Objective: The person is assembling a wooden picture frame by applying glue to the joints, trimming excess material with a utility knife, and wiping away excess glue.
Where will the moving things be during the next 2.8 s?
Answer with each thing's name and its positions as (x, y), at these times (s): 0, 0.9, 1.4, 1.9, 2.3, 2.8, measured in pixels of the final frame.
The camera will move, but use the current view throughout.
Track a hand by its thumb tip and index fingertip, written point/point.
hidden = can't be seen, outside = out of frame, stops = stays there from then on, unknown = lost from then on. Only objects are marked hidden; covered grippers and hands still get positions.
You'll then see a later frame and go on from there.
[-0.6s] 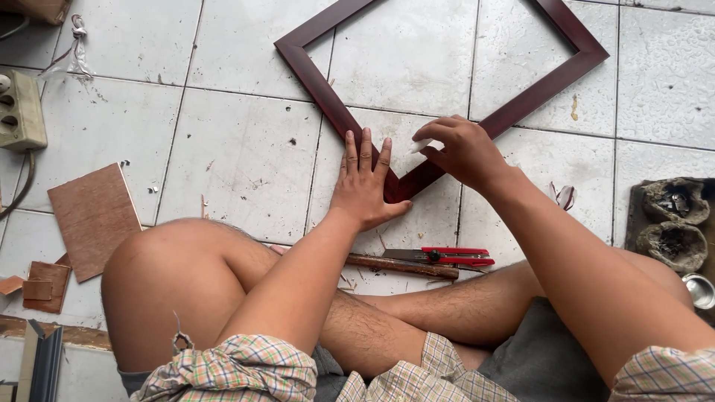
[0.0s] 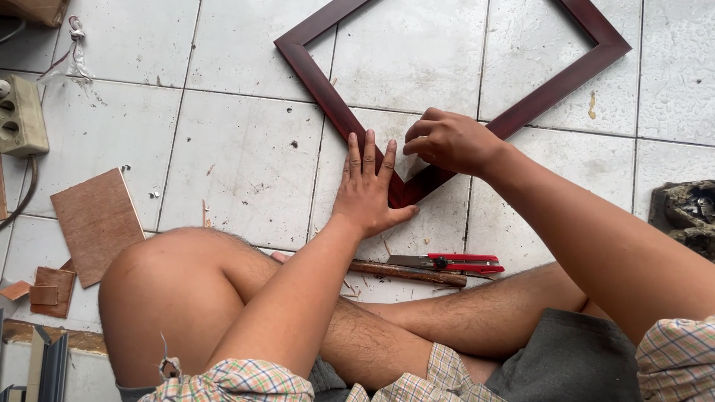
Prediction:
small white glue bottle: (412, 157) (408, 169) (408, 169) (452, 128) (540, 167) (541, 175)
right hand: (420, 152)/(408, 149) (410, 162)/(405, 160) (410, 165)/(406, 159) (453, 136)/(446, 121) (532, 175)/(550, 167) (528, 186)/(548, 174)

